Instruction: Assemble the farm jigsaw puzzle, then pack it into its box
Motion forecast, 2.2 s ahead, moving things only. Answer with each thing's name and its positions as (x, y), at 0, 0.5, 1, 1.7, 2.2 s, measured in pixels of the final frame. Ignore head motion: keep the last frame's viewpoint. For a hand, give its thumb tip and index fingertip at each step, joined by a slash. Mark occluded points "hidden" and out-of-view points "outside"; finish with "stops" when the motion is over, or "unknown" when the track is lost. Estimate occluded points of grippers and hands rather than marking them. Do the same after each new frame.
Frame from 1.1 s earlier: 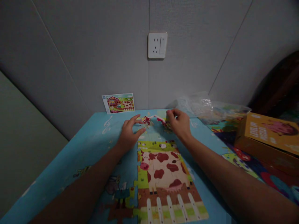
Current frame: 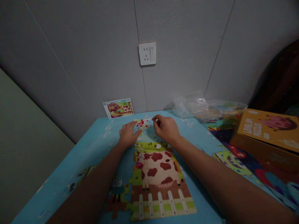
small puzzle section with blue-clothed farmer: (117, 197) (117, 197) (115, 198) (113, 199) (101, 202)
left hand: (140, 130)/(138, 124) (143, 136)/(145, 130) (132, 208)/(136, 165) outside/(119, 191) outside/(142, 190)
right hand: (155, 121)/(153, 120) (151, 129)/(151, 129) (148, 140)/(148, 138) (132, 182)/(137, 153) (136, 186)/(136, 159)

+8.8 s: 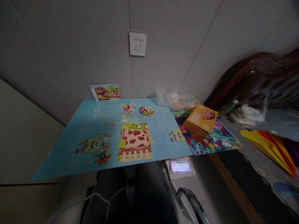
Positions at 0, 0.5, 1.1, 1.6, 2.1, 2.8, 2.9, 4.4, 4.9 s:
stack of loose puzzle pieces: (147, 111) (147, 111) (146, 112) (145, 111) (144, 111) (144, 111) (144, 111) (142, 112) (141, 112)
clear plastic bag: (172, 100) (172, 100) (172, 100) (172, 100) (172, 100) (181, 97) (180, 99) (175, 102) (175, 102)

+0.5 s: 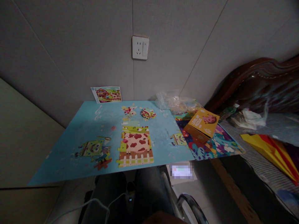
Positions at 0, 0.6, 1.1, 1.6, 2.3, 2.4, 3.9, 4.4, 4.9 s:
stack of loose puzzle pieces: (148, 114) (147, 114) (146, 113) (145, 114) stops
clear plastic bag: (173, 103) (173, 103) (173, 103) (173, 103) (183, 100) (181, 102) (176, 105) stops

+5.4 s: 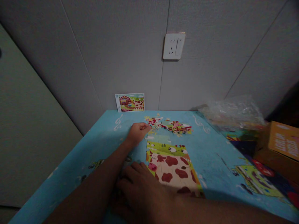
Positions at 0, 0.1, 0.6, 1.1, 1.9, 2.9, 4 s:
small puzzle section with blue-clothed farmer: (119, 195) (120, 193) (159, 145) (159, 145) (132, 180) (134, 184) (131, 184)
left hand: (152, 126)/(152, 129) (150, 125)/(151, 127) (153, 124)/(153, 134) (163, 142)/(159, 140) (140, 178)/(138, 169) (145, 182)/(134, 168) (143, 192)/(139, 190)
right hand: (111, 211)/(116, 191) (115, 204)/(118, 186) (162, 140)/(163, 138) (161, 140)/(166, 148) (158, 145)/(164, 155) (156, 147)/(162, 157) (161, 167)/(151, 169)

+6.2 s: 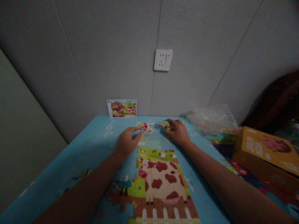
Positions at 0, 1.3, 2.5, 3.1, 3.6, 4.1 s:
stack of loose puzzle pieces: (167, 127) (134, 134) (132, 133) (138, 135) (146, 141) (140, 136)
pale green puzzle piece with red edge: hidden hidden hidden (137, 125) (155, 131) (157, 131)
left hand: (141, 133)/(141, 130) (136, 124)/(132, 128) (134, 126)/(128, 123) (141, 129)/(135, 130) (150, 139)/(149, 138) (143, 132)/(140, 125)
right hand: (167, 128)/(166, 120) (167, 132)/(166, 127) (169, 126)/(168, 128) (166, 128)/(167, 122) (158, 131)/(163, 137) (161, 132)/(162, 130)

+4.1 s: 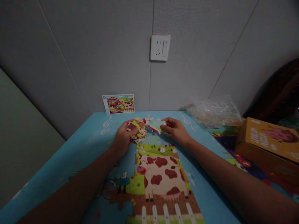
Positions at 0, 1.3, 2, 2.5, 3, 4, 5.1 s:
stack of loose puzzle pieces: (137, 131) (147, 141) (146, 142) (147, 142) (146, 142) (147, 144) (147, 147)
pale green puzzle piece with red edge: (156, 126) (164, 140) (164, 140) (167, 129) (167, 129) (165, 129) (166, 126)
left hand: (141, 127)/(137, 120) (151, 139)/(148, 136) (151, 140)/(149, 135) (150, 140)/(149, 135) (151, 147)/(151, 134) (153, 150)/(151, 139) (153, 149)/(150, 141)
right hand: (160, 126)/(161, 124) (167, 139)/(175, 140) (164, 141)/(168, 134) (168, 124)/(174, 124) (171, 124)/(176, 121) (166, 123)/(170, 118) (151, 145)/(154, 143)

